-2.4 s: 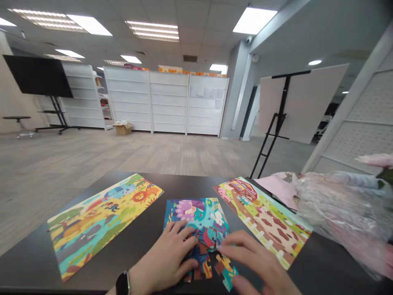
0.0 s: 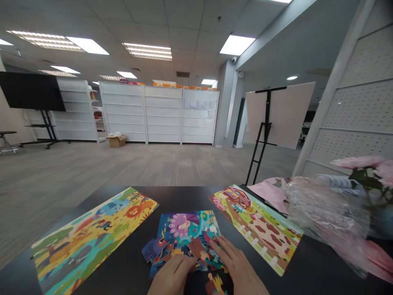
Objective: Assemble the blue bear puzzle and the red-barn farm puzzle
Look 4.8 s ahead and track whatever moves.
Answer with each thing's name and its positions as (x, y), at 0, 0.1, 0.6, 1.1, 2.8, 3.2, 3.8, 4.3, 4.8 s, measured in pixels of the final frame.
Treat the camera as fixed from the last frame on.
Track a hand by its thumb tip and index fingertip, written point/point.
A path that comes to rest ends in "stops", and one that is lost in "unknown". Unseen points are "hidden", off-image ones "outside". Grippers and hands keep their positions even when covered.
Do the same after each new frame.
blue bear jigsaw puzzle pieces: (189, 242) (189, 243) (193, 242) (186, 233) (196, 242) (195, 255) (199, 251) (201, 252) (196, 256)
left hand: (187, 270)/(198, 265) (184, 260)/(196, 252) (186, 265)/(190, 249) (176, 276)/(181, 251) (172, 270)/(175, 261) (169, 265)/(174, 255) outside/(181, 274) (169, 264)/(174, 264) (162, 254)/(170, 254)
right hand: (213, 292)/(210, 244) (214, 290)/(210, 246) (216, 290)/(210, 249) (216, 245)/(212, 231) (183, 272)/(181, 263) (208, 265)/(198, 258) (196, 272)/(189, 266) (190, 293)/(185, 279) unknown

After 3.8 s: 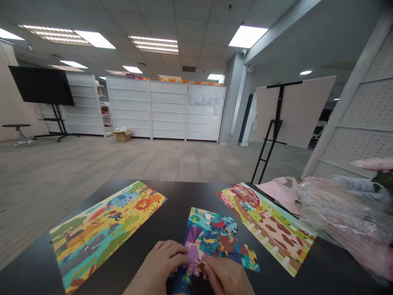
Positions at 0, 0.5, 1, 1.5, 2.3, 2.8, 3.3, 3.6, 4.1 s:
left hand: (187, 292)/(192, 266) (181, 255)/(185, 256) (174, 246)/(181, 246) (184, 281)/(195, 263) (182, 266)/(192, 260) (180, 254)/(187, 253) (180, 282)/(191, 250) (184, 279)/(191, 250) (167, 241)/(174, 231)
right hand: (208, 265)/(200, 259) (201, 285)/(195, 272) unknown

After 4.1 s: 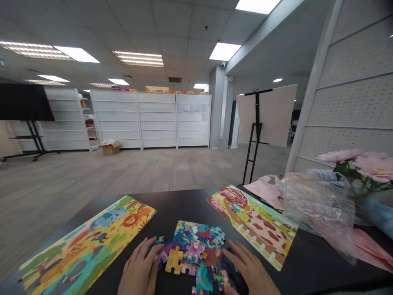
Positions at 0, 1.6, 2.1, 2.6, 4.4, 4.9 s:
blue bear jigsaw puzzle pieces: (196, 254) (183, 254) (187, 259) (190, 262) (190, 263) (191, 254)
left hand: (157, 257)/(164, 246) (186, 281)/(188, 284) unknown
right hand: (228, 278)/(223, 252) (212, 243)/(204, 233) (211, 267)/(202, 262) (215, 256)/(209, 258) unknown

